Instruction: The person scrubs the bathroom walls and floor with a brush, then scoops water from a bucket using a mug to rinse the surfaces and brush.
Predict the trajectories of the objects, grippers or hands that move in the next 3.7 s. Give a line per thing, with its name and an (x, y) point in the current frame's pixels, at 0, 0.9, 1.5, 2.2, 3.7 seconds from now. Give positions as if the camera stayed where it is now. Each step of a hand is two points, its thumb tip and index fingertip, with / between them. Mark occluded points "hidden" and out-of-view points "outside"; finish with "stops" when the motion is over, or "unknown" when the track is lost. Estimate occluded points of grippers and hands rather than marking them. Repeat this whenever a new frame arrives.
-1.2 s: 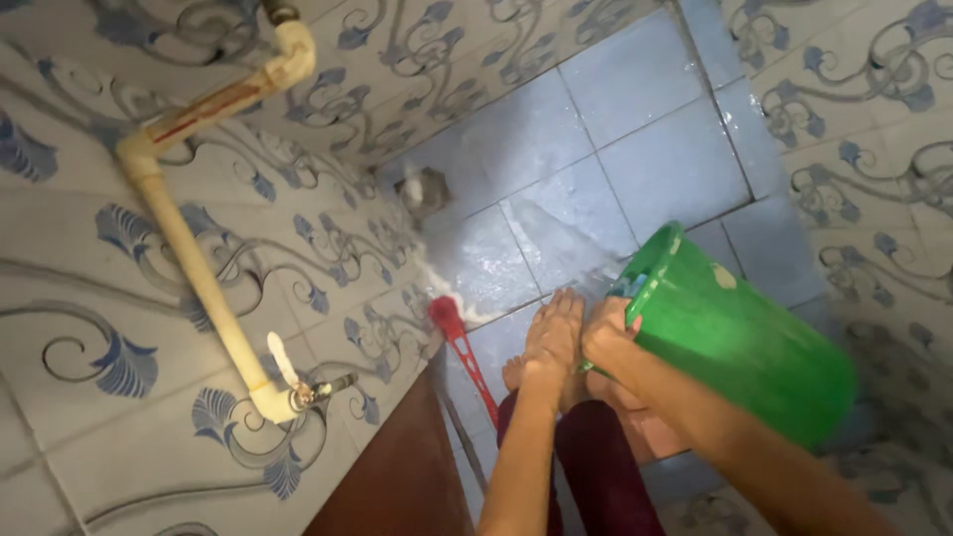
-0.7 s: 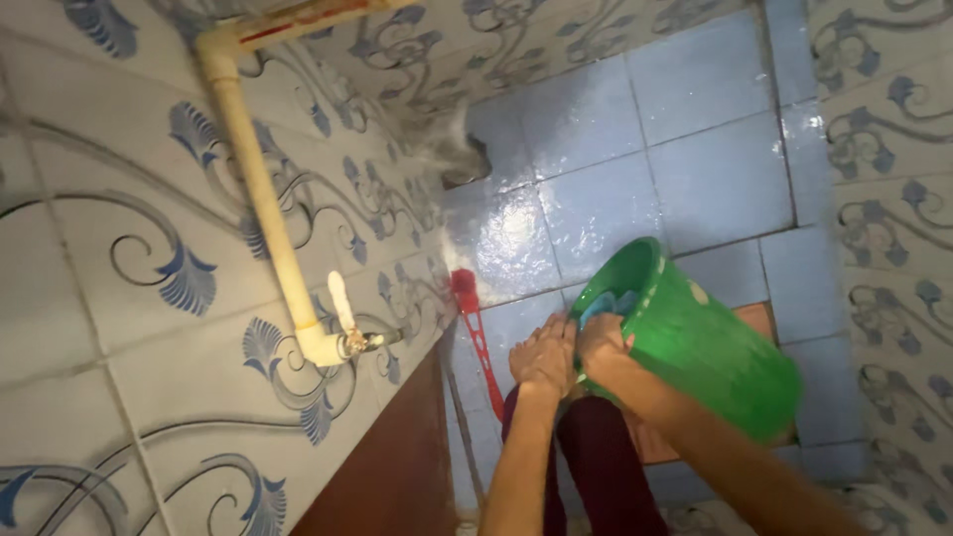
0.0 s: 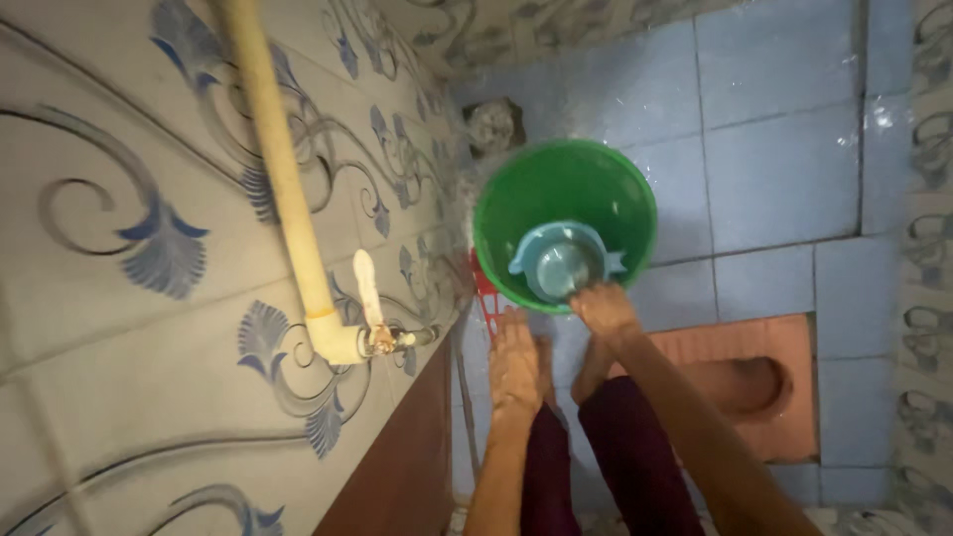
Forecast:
green plastic bucket: (564, 223) (518, 209) (508, 230) (540, 218) (540, 218)
red long-handled scrub brush: (490, 310) (490, 310) (511, 358) (533, 372) outside
light blue plastic mug: (563, 262) (521, 253) (507, 267) (535, 242) (535, 242)
left hand: (542, 340)/(519, 312) (535, 374)/(489, 345) (523, 370)/(503, 366) (524, 375)/(523, 380) (754, 307)/(784, 290)
right hand: (583, 307)/(586, 309) (542, 293)/(536, 282) (531, 311)/(514, 300) (547, 310)/(521, 282) (930, 337)/(931, 351)

